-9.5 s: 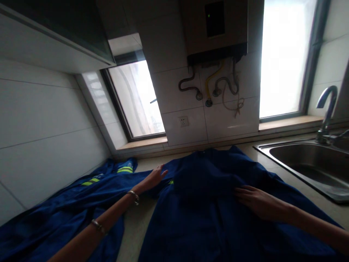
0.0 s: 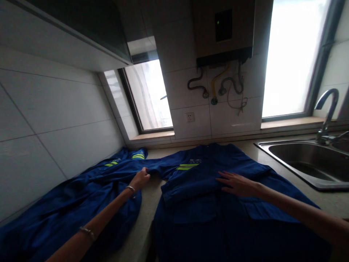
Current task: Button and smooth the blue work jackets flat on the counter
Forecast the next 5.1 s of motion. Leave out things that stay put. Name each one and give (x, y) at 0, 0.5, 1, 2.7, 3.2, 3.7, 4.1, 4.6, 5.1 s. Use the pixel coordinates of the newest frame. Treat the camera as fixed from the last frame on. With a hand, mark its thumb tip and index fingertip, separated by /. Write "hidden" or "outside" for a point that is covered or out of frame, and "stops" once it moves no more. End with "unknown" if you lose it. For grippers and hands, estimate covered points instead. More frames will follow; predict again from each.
blue work jacket with reflective stripes: (218, 198) (215, 196) (214, 193) (219, 192) (219, 191) (220, 191) (218, 191) (214, 183) (215, 181)
right hand: (225, 189)/(218, 178) (222, 196)/(215, 183) (222, 187)/(217, 177) unknown

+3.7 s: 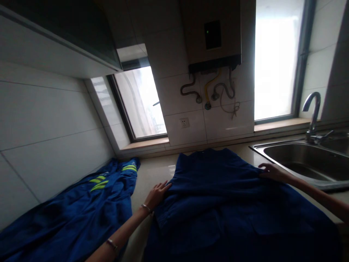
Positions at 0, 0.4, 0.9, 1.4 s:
blue work jacket with reflective stripes: (221, 202) (219, 202) (214, 192) (215, 190)
right hand: (259, 172)/(258, 167) (210, 156)/(207, 155) (182, 149)/(182, 150) unknown

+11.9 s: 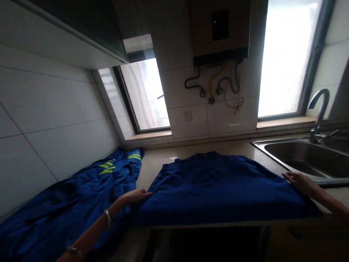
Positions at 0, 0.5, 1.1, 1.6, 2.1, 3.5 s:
blue work jacket with reflective stripes: hidden (214, 187) (215, 182) (214, 184) (213, 184) (296, 168)

